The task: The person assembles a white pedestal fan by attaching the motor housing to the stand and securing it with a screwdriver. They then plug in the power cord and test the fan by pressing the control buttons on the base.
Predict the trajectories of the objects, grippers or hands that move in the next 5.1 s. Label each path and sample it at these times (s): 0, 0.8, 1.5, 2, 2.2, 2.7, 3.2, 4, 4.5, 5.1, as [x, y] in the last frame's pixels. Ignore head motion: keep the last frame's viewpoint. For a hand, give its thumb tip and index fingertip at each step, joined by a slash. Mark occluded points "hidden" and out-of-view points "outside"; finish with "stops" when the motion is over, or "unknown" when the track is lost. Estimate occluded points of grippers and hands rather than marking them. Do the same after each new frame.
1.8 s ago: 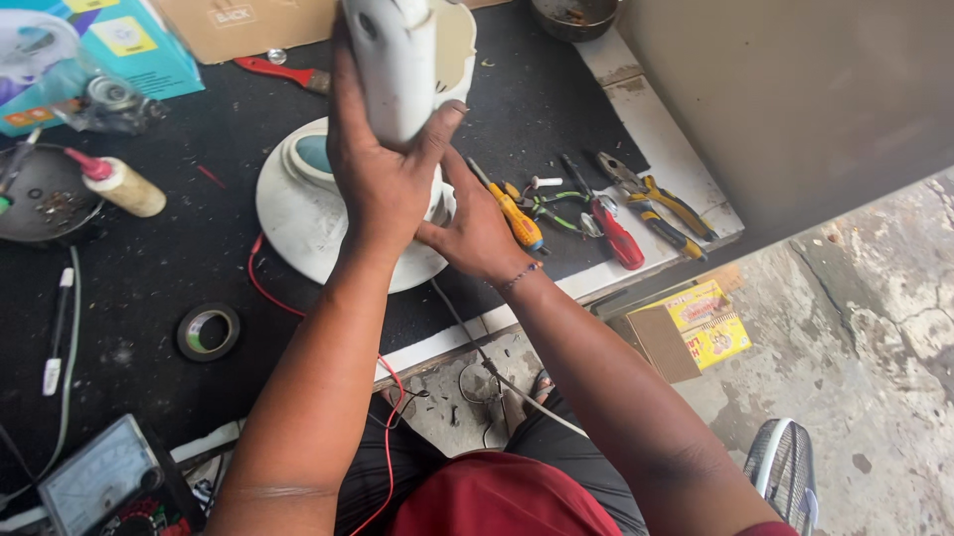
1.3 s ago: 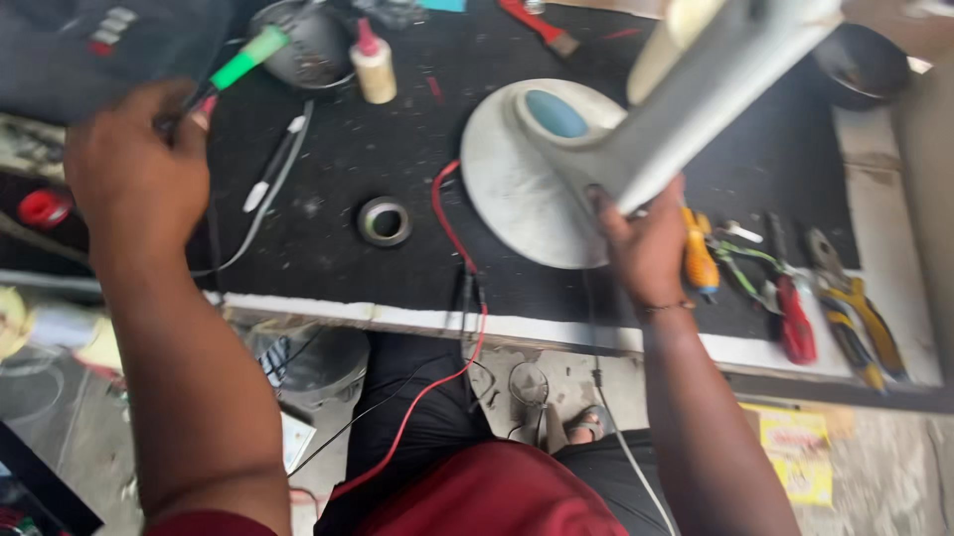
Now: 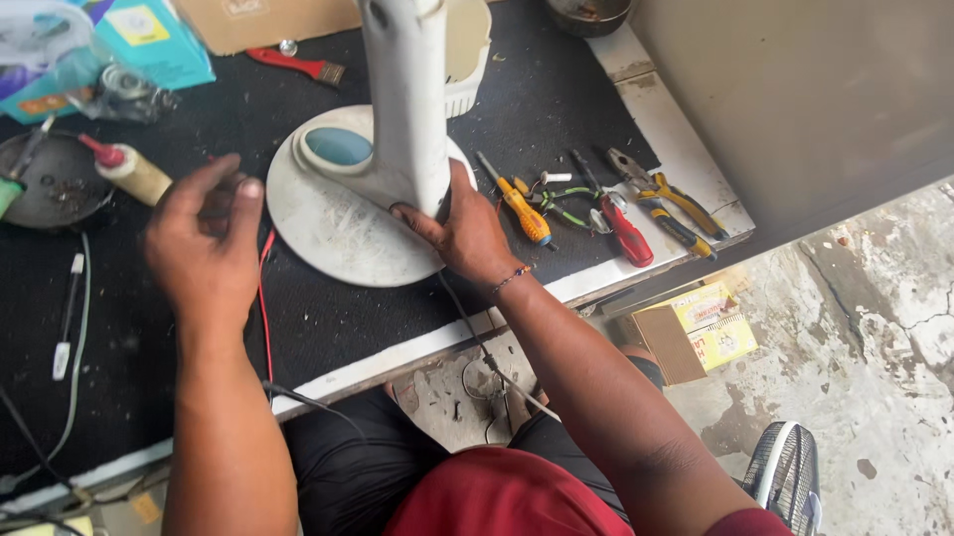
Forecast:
white pedestal fan: [408, 119] [407, 127] [413, 117] [404, 121] [400, 120] [396, 120] [396, 132] [410, 98] stops
white vented motor housing: [465, 57] [465, 57] [465, 57] [465, 57] [465, 57] [465, 57] [463, 70] [666, 3] [697, 84] [871, 111]
yellow-handled screwdriver: [519, 205] [513, 191] [580, 187] [648, 176] [587, 149] [540, 161] [540, 150] stops
left hand: [250, 186]/[238, 163] [456, 157]/[373, 69] [464, 138]/[399, 77] [459, 150]/[382, 88] [457, 152]/[375, 92] [452, 158]/[377, 100] [451, 167]/[376, 117] [427, 186]/[391, 152] [660, 239]/[599, 53] [650, 272]/[670, 100]
right hand: [400, 211]/[439, 161] [500, 201]/[515, 184] [598, 219]/[587, 213] [625, 206]/[622, 197] [571, 175]/[581, 159] [536, 186]/[546, 167] [487, 97]/[480, 49] [679, 123]/[696, 99] [724, 222]/[764, 166] outside

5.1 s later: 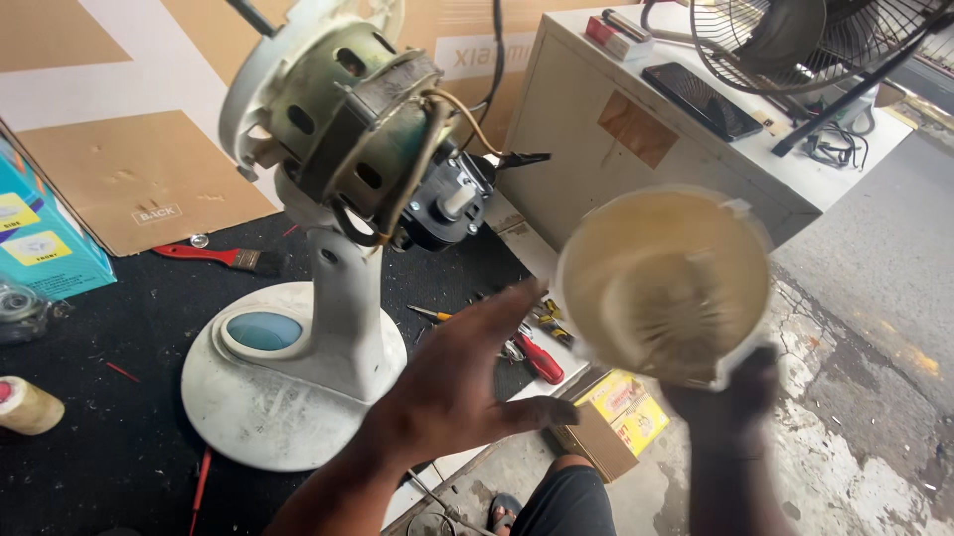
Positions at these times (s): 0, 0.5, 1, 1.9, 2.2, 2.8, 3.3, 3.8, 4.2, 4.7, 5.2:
white pedestal fan: [346, 298] [346, 298] [356, 283] [351, 289] [354, 289] [355, 284] [353, 283] [353, 279] [355, 284] [353, 283] [347, 309]
white vented motor housing: [666, 286] [666, 242] [666, 86] [489, 214] [416, 173] [400, 135] [410, 134] [412, 140] [393, 133] [398, 133] [434, 172]
left hand: [572, 418]/[551, 286] [206, 58]/outside [272, 72]/outside [273, 49]/outside [253, 38]/outside [259, 79]/[285, 56] [267, 92]/[283, 40] [279, 130]/[248, 51] [275, 122]/[247, 55] [275, 122]/[262, 63] [307, 8]/[314, 61]

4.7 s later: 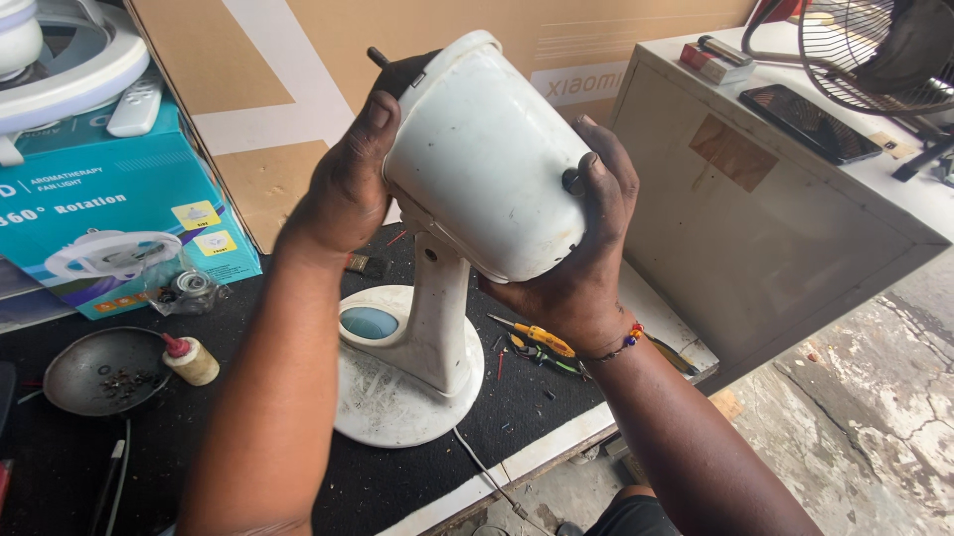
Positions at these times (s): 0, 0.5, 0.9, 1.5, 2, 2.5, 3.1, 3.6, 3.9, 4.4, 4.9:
white pedestal fan: [440, 290] [447, 319] [475, 345] [534, 361] [516, 348] [463, 324] [430, 312] [419, 313] [426, 305] [413, 317] [409, 316]
left hand: [390, 154]/[387, 110] [429, 75]/[430, 111] [492, 32]/[456, 65] [477, 43]/[441, 109] [493, 48]/[440, 105] [328, 95]/[357, 21] [336, 133]/[382, 200] [352, 133]/[377, 198] [342, 127]/[426, 153] [337, 125]/[412, 189] [315, 135]/[373, 208]
right hand: [471, 272]/[589, 165] [482, 309]/[554, 191] [475, 318]/[584, 156] [477, 309]/[573, 161] [468, 313]/[579, 158] [472, 307]/[579, 139] [464, 257]/[574, 174] [450, 246]/[570, 176] [507, 325]/[623, 144] [464, 284]/[579, 142] [473, 280]/[578, 147]

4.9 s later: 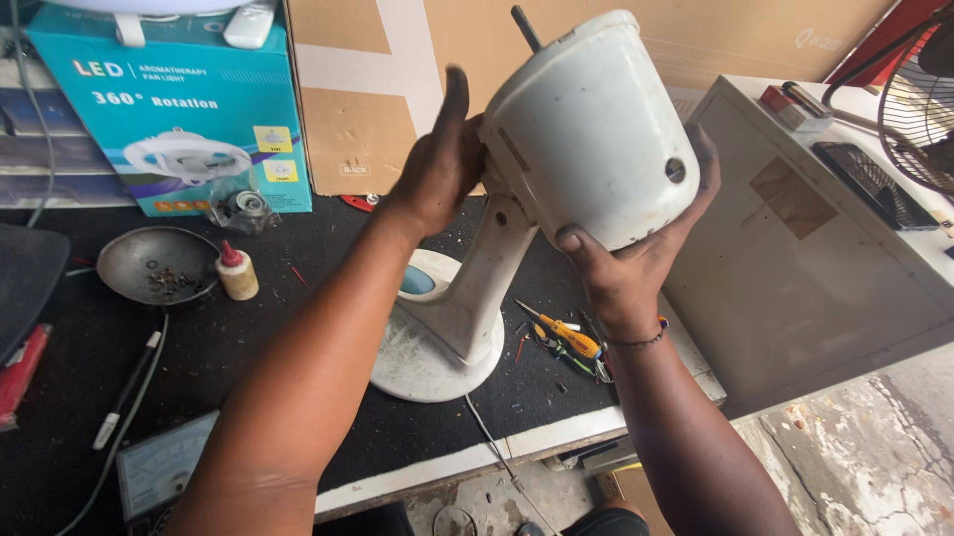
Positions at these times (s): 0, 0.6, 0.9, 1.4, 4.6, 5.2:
white pedestal fan: [492, 261] [490, 261] [486, 266] [490, 267] hidden [522, 273]
white vented motor housing: [592, 137] [594, 140] [595, 132] [571, 116] hidden [620, 109]
small white oscillation knob: hidden hidden hidden hidden [591, 271] [725, 14]
left hand: [454, 70]/[476, 155] [473, 56]/[528, 133] [496, 84]/[522, 140] [456, 97]/[506, 127] unknown
right hand: [571, 237]/[698, 136] [567, 242]/[714, 149] [554, 211]/[702, 127] [538, 177]/[657, 73] [595, 279]/[587, 262] [703, 26]/[735, 32]

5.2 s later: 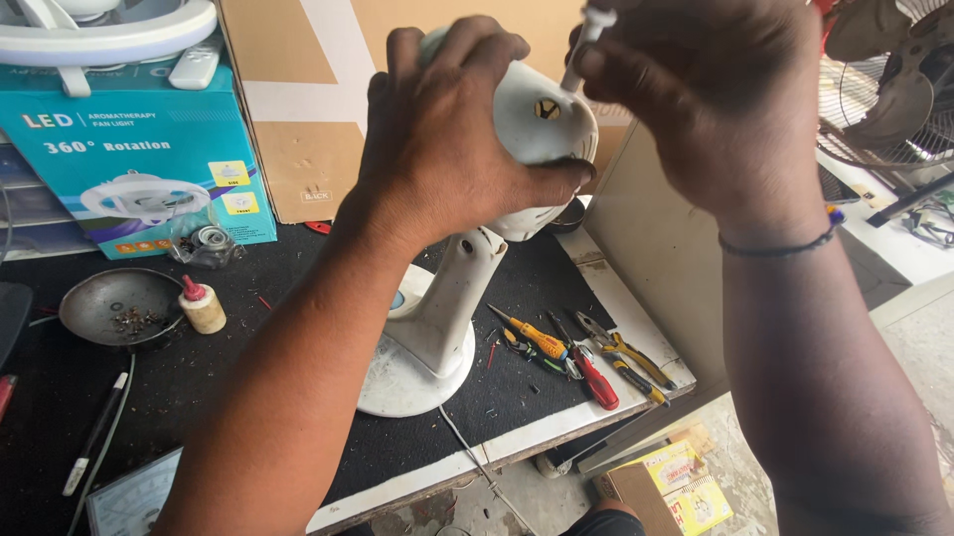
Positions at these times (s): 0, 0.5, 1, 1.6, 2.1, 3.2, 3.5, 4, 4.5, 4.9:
white pedestal fan: [462, 283] [457, 303] [461, 295] [464, 287] [462, 294] [432, 316] [438, 324] [467, 359] [470, 356] [458, 359]
white vented motor housing: [529, 127] [542, 137] [579, 160] [616, 184] [634, 299] [537, 413] [537, 413] [548, 426] [544, 426] [532, 412]
small white oscillation knob: [587, 42] [655, 69] hidden hidden hidden [537, 492] [547, 491] [576, 486] [594, 479] [568, 467]
left hand: [584, 185]/[522, 67] [599, 206]/[525, 75] unknown
right hand: [571, 53]/[599, 55] [654, 80]/[654, 39] [551, 129]/[543, 109] [678, 169]/[694, 120] [655, 379]/[685, 357] [554, 467]/[541, 448] [569, 475]/[547, 457] [584, 486]/[584, 465] [603, 482]/[602, 456] [582, 476]/[594, 449]

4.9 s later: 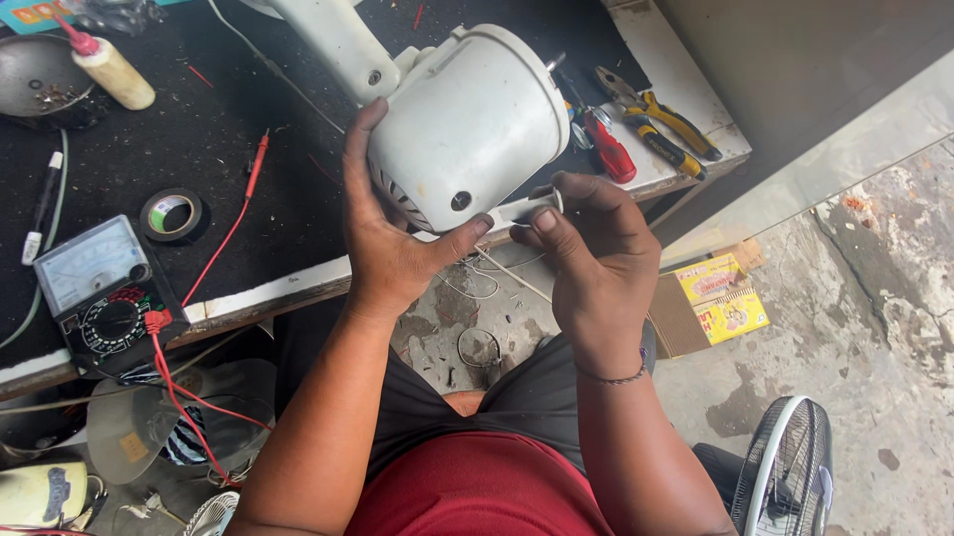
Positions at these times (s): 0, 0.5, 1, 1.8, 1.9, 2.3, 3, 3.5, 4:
white pedestal fan: [340, 37] [313, 24] [312, 18] [320, 8] [317, 6] outside stops
white vented motor housing: [470, 131] [459, 117] [460, 108] [467, 88] [462, 86] [453, 80] stops
small white oscillation knob: [525, 208] [475, 193] [461, 185] [463, 158] [458, 151] [449, 144] [464, 160] [456, 156] [453, 152]
left hand: [482, 221]/[379, 110] [482, 205]/[363, 98] [484, 197]/[364, 93] [486, 182]/[357, 75] [485, 178]/[354, 71] [476, 167]/[345, 62] [476, 183]/[347, 64] [473, 177]/[342, 64] [471, 170]/[340, 61]
right hand: [542, 217]/[563, 186] [478, 208]/[509, 180] [464, 200]/[484, 196] [471, 175]/[469, 170] [469, 171]/[462, 160] [459, 168]/[452, 144] [470, 185]/[478, 161] [464, 183]/[471, 158] [461, 178]/[460, 150]

